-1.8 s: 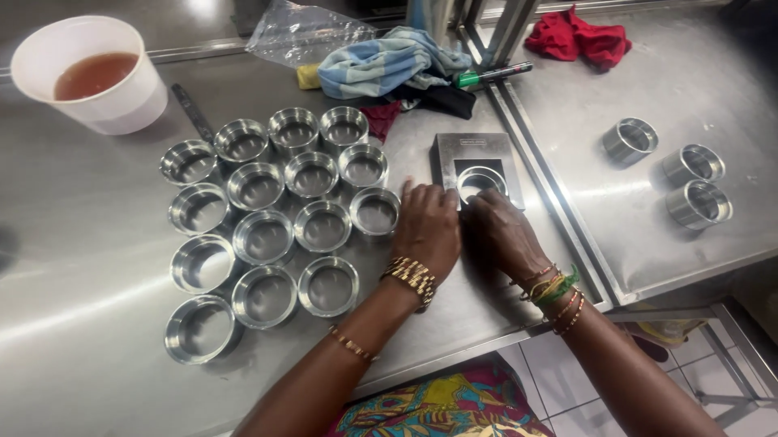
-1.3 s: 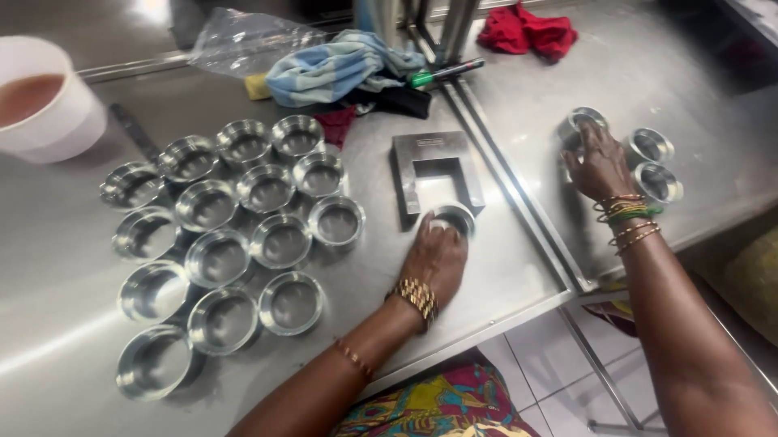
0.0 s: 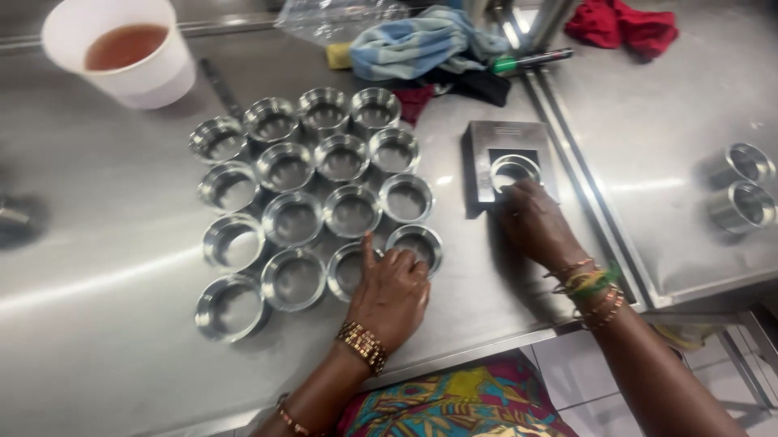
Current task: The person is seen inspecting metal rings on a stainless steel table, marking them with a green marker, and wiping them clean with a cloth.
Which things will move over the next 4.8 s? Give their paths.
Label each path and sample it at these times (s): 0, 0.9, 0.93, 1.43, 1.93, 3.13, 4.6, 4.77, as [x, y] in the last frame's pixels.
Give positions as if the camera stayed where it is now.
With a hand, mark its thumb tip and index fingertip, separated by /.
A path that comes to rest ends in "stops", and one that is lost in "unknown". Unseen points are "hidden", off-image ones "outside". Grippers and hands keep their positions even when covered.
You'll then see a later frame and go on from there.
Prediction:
steel ring: [514, 176] [213, 175] [188, 172] [153, 150] [167, 153] stops
steel ring: [743, 208] hidden hidden hidden [733, 202] [499, 216] [179, 197] [179, 197]
steel ring: [739, 166] [739, 166] [739, 166] [739, 166] [739, 166] hidden [727, 161] [691, 168]
left hand: [422, 286]/[419, 280] [88, 132]/[141, 130] [80, 134]/[137, 130] [165, 166]/[118, 128] [106, 174]/[117, 160] [70, 162]/[105, 145] unknown
right hand: [496, 211]/[504, 206] [227, 213]/[237, 202] [189, 210]/[205, 204] [263, 144]/[257, 126] [701, 196]/[705, 199] [481, 241]/[480, 233] [692, 167]/[721, 156] [671, 181]/[672, 185]

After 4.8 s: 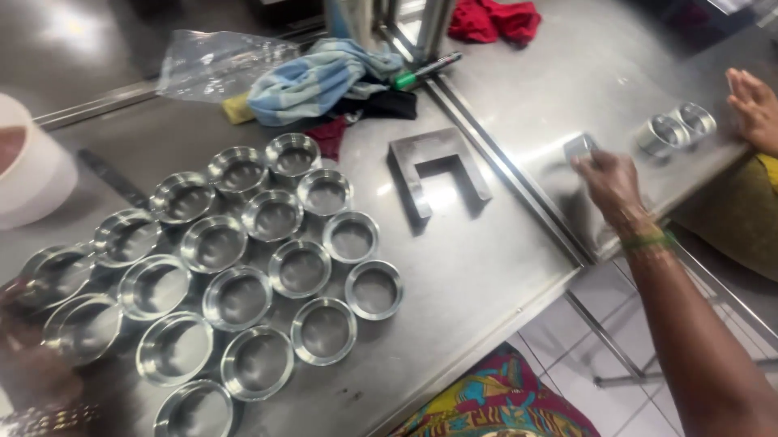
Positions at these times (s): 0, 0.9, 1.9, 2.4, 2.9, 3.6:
steel ring: [581, 151] [428, 188] [81, 394] stops
steel ring: [660, 135] [660, 135] [660, 135] [660, 135] [592, 183] [422, 203]
right hand: [568, 166]/[571, 168] [425, 224]/[428, 221] [90, 418]/[89, 399] [610, 171]/[644, 148] [585, 185]/[587, 186] [422, 231]/[422, 223]

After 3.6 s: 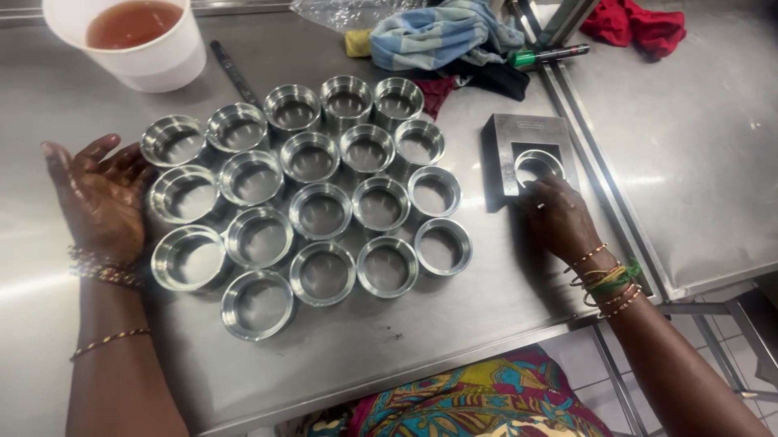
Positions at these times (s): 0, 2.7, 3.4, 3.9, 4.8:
steel ring: [539, 170] [195, 307] stops
steel ring: hidden [752, 173] [557, 153] [510, 219] [510, 219]
green marker pen: [556, 55] [556, 55] [556, 55] [556, 55] [411, 197]
green marker cap: [521, 59] [521, 59] [521, 59] [521, 59] [384, 207]
left hand: [37, 158]/[112, 141] [63, 214]/[98, 198] [33, 288]/[78, 237] [35, 307]/[80, 273] [320, 241]/[310, 205]
right hand: [521, 200]/[523, 193] [731, 238]/[727, 225] [537, 190]/[536, 184] [562, 173]/[563, 176] [368, 222]/[349, 214]

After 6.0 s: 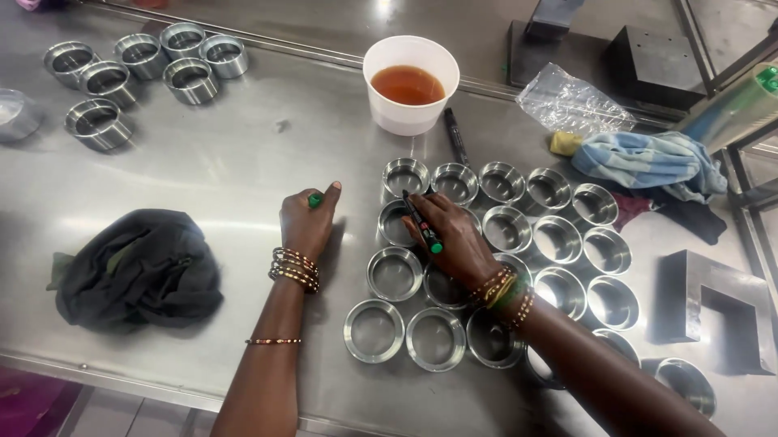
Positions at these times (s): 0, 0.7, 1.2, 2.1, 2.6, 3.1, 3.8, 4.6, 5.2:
green marker pen: [422, 223] [484, 222] [484, 256] [544, 277] [567, 253] [607, 253] [617, 311] [419, 364] [474, 341]
green marker cap: [315, 200] [303, 200] [296, 203] [282, 204] [283, 204] [278, 199] [253, 193] [262, 179] [264, 179]
left hand: [337, 185]/[321, 220] [329, 184]/[321, 213] [322, 185]/[315, 214] [308, 187]/[302, 211] [307, 187]/[301, 211] [300, 183]/[294, 203] [271, 174]/[268, 196] [284, 163]/[275, 194] [289, 164]/[278, 193]
right hand: [407, 226]/[409, 197] [468, 217]/[472, 192] [475, 247]/[476, 218] [538, 264]/[533, 238] [570, 254]/[573, 226] [625, 255]/[628, 226] [614, 313]/[610, 283] [416, 349]/[400, 318] [467, 351]/[462, 309]

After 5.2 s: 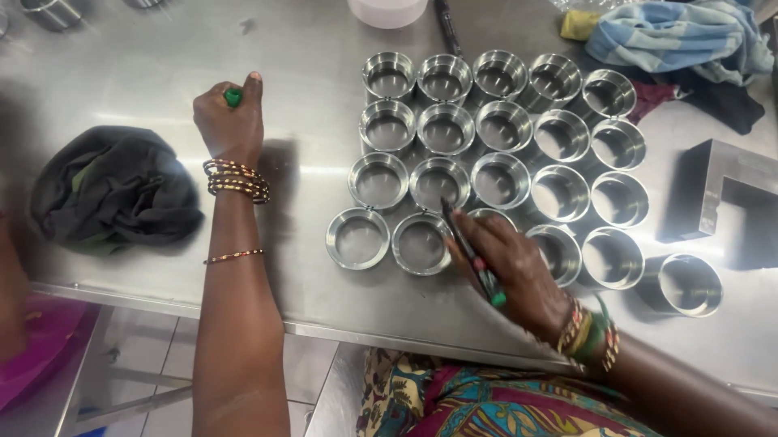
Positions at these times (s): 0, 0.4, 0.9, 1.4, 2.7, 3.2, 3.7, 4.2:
green marker pen: [475, 259] [528, 253] [558, 315] [611, 282] [750, 434] outside [689, 348] [322, 107]
left hand: [255, 75]/[250, 112] [256, 81]/[253, 109] [258, 91]/[254, 111] [256, 101]/[258, 121] unknown
right hand: [458, 265]/[450, 222] [505, 246]/[510, 206] [530, 296]/[529, 258] [589, 283]/[598, 227] [697, 404]/[729, 369] outside [605, 306]/[592, 315] [443, 71]/[463, 49]

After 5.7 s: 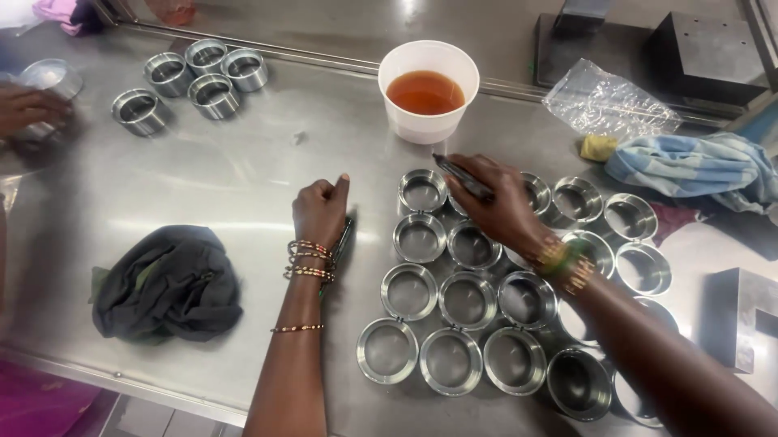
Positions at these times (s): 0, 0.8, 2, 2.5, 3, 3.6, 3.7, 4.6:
black marker pen: [464, 177] [548, 194] [680, 266] [434, 286] [489, 349] [587, 357] [629, 314] [684, 380]
left hand: [347, 174]/[338, 204] [352, 186]/[338, 209] [345, 193]/[329, 215] [358, 197]/[338, 214] stops
right hand: [451, 185]/[450, 161] [524, 211]/[523, 185] [638, 271]/[637, 231] [419, 302]/[412, 272] [480, 344]/[473, 307] [563, 345]/[554, 313] [600, 323]/[594, 293] [680, 384]/[677, 342]

